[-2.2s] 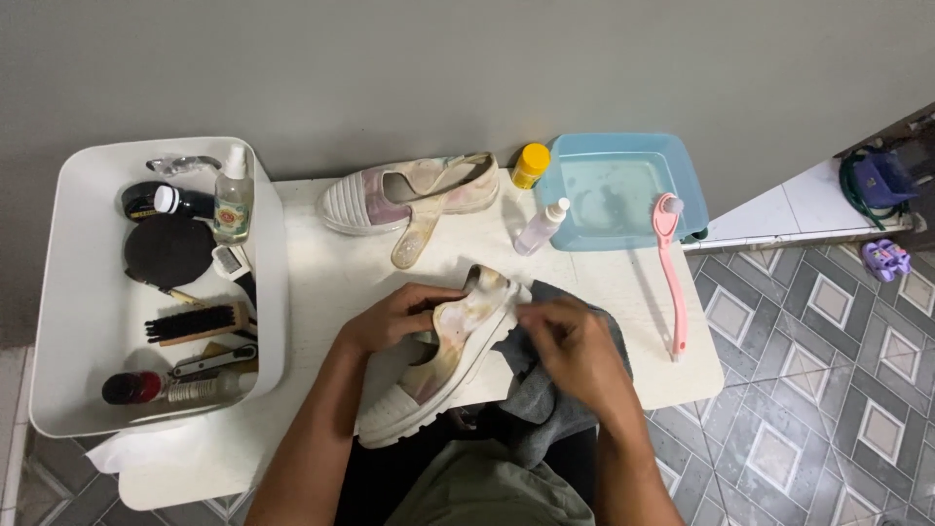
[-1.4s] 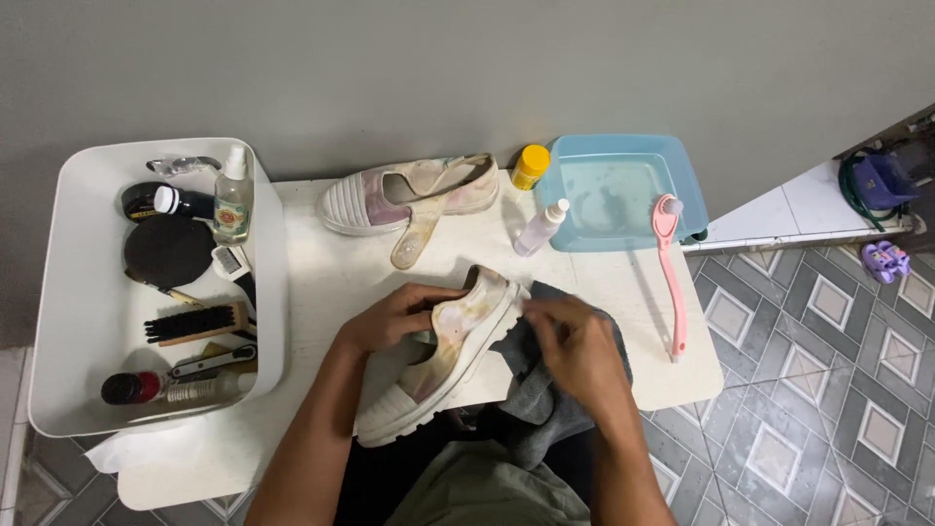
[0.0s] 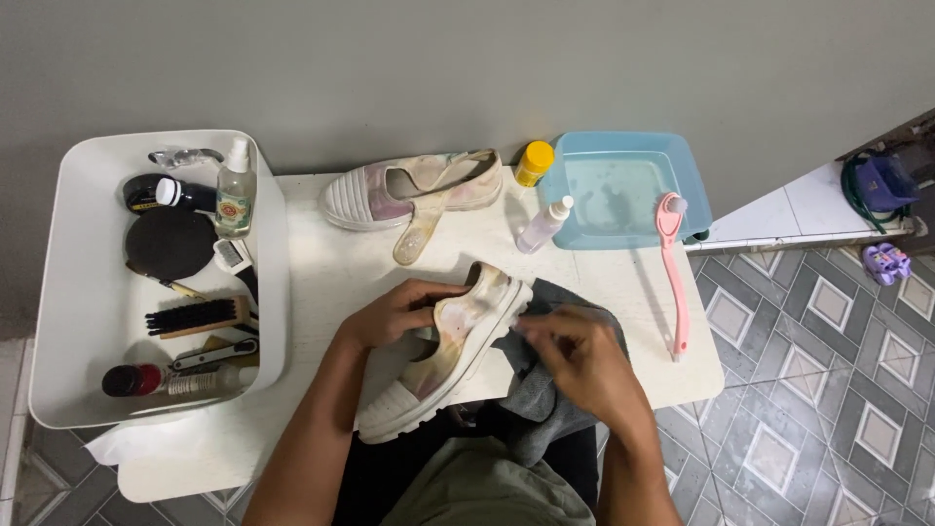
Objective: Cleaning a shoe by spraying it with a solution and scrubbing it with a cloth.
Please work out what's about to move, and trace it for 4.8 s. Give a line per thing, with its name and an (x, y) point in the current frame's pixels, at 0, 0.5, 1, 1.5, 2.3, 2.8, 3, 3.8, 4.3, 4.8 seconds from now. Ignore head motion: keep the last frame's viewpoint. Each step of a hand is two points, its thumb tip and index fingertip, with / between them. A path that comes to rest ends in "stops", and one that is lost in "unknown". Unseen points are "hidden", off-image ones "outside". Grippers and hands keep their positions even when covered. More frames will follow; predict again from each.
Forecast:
small clear toothbrush: (513, 323) (526, 313) (526, 310) (513, 307) (525, 310) (528, 312) (530, 308) stops
left hand: (443, 312)/(471, 293) (444, 309)/(471, 291) (444, 312)/(471, 292) (443, 308)/(469, 292) (445, 313)/(472, 290) (446, 312)/(473, 291) (442, 309)/(470, 289) (444, 310)/(471, 290) (422, 283)/(451, 287) (460, 283)/(459, 300)
right hand: (528, 338)/(511, 330) (532, 332)/(514, 322) (537, 330)/(522, 319) (519, 325)/(504, 314) (534, 323)/(521, 314) (542, 326)/(528, 315) (548, 323)/(534, 312) (554, 319)/(540, 308) (546, 329)/(532, 317) (551, 319)/(542, 309)

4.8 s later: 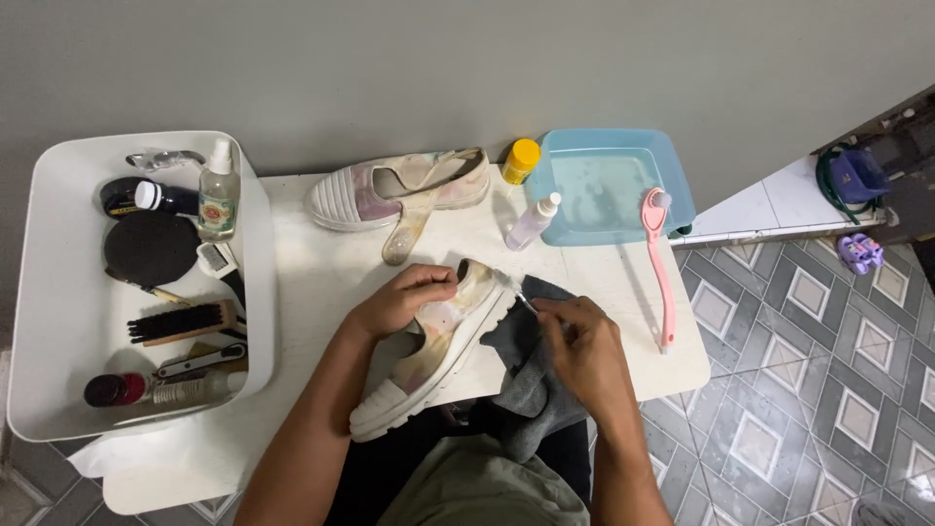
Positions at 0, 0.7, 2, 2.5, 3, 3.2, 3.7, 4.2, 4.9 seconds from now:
small clear toothbrush: (529, 305) (507, 326) (493, 329) (485, 328) (470, 328) (497, 316) (516, 312) (530, 308) (512, 323)
left hand: (451, 283)/(451, 299) (443, 274)/(455, 291) (436, 298)/(445, 295) stops
right hand: (543, 316)/(533, 306) (521, 341)/(504, 330) (501, 341)/(503, 344) (494, 339)/(488, 337) (484, 345)/(471, 339) (508, 331)/(493, 328) (530, 319)/(520, 318) (541, 314)/(535, 312) (526, 334)/(515, 333)

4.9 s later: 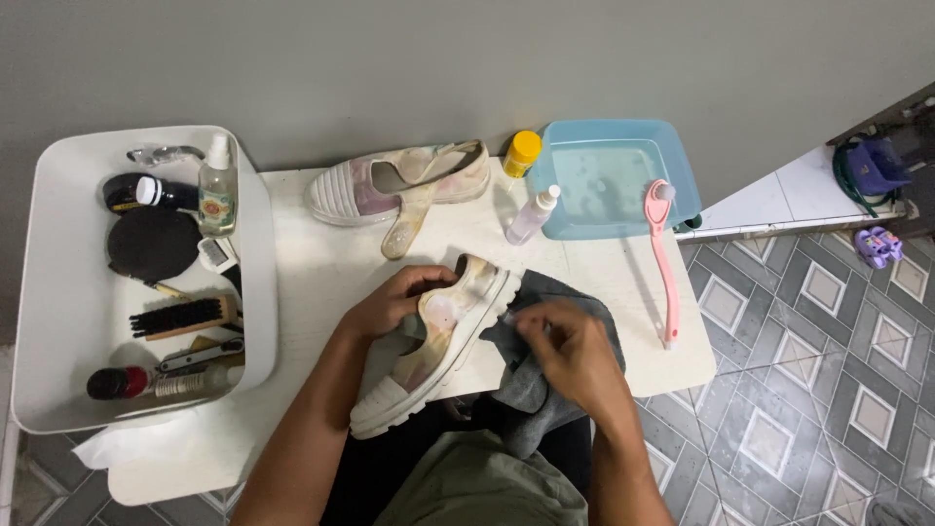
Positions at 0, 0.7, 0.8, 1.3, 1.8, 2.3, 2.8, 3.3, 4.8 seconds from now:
small clear toothbrush: (508, 317) (511, 319) (507, 319) (504, 324) (499, 329) (520, 311) (531, 296) (522, 307) (496, 330)
right hand: (523, 329)/(511, 327) (525, 325)/(515, 327) (520, 329)/(509, 330) (517, 335)/(506, 335) (514, 342)/(503, 339) (532, 320)/(521, 319) (545, 307)/(537, 304) (535, 314)/(528, 319) (512, 338)/(510, 337)

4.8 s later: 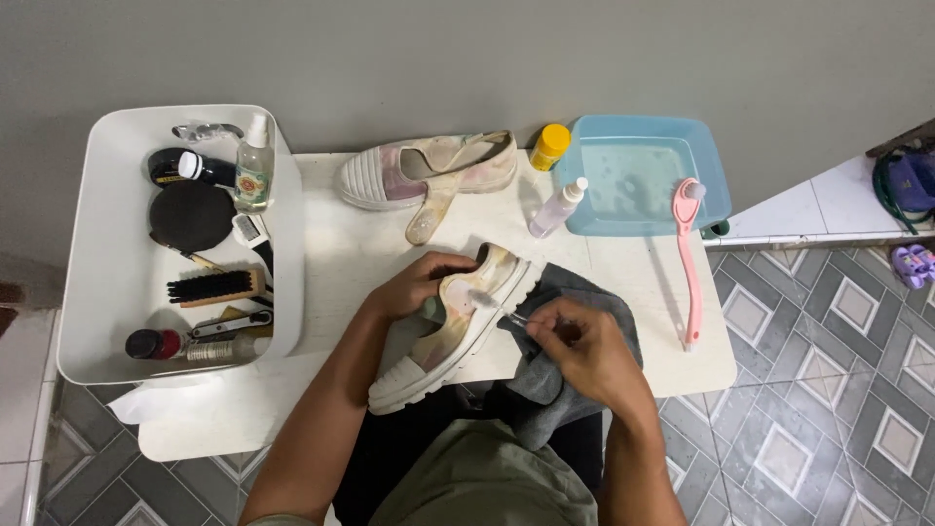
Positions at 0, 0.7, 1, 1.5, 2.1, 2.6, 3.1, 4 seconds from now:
small clear toothbrush: (516, 319) (652, 228) (642, 230) (626, 232) (548, 293) (537, 300) (526, 304) (504, 302)
left hand: (452, 275)/(474, 271) (451, 273)/(473, 272) (449, 274)/(471, 270) (453, 280)/(477, 269) (461, 280)/(483, 276) (462, 277)/(484, 276) (463, 275)/(483, 276) (469, 285)/(474, 297)
right hand: (532, 327)/(529, 326) (659, 243)/(662, 236) (629, 204)/(627, 204) (641, 244)/(640, 238) (562, 302)/(558, 301) (557, 311)/(543, 313) (543, 312)/(530, 312) (515, 314)/(507, 311)

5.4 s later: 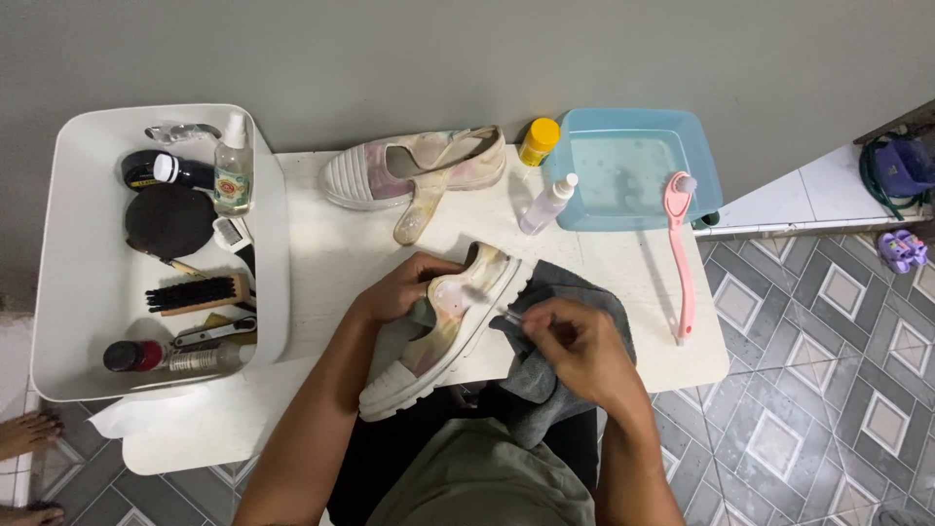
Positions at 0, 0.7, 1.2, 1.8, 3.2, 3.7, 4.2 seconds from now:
small clear toothbrush: (511, 314) (533, 291) (539, 286) (534, 298) (512, 315) (519, 308) (527, 297)
right hand: (531, 328)/(521, 326) (546, 305)/(537, 303) (554, 304)/(547, 301) (542, 306)/(535, 306) (527, 327)/(519, 325) (531, 316)/(527, 319) (545, 305)/(533, 309)

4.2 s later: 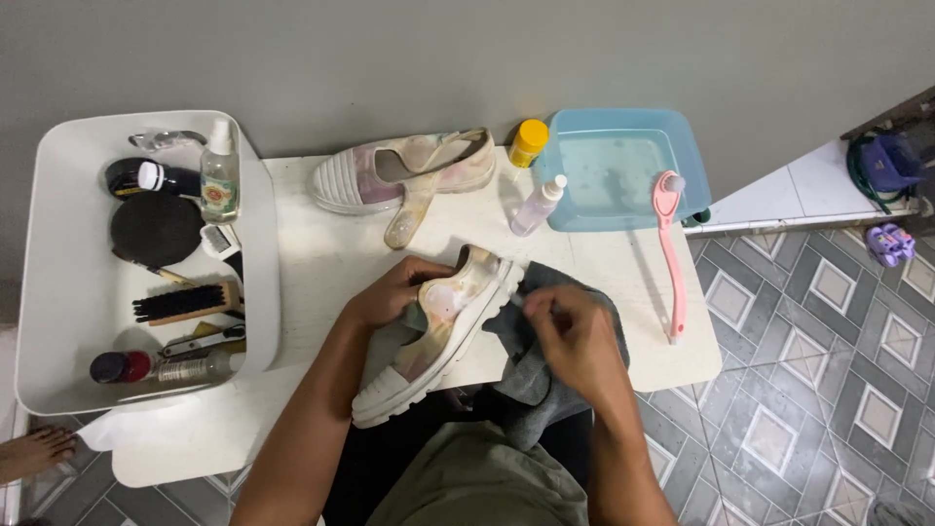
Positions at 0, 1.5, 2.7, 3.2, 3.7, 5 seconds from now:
small clear toothbrush: (519, 300) (526, 291) (503, 318) (503, 313) (506, 311) (522, 304)
left hand: (443, 279)/(465, 275) (449, 285)/(471, 282) (457, 300)/(472, 277) stops
right hand: (536, 307)/(524, 312) (535, 296)/(532, 295) (517, 328)/(509, 324) (516, 323)/(507, 325) (518, 322)/(515, 324) (531, 308)/(522, 308)

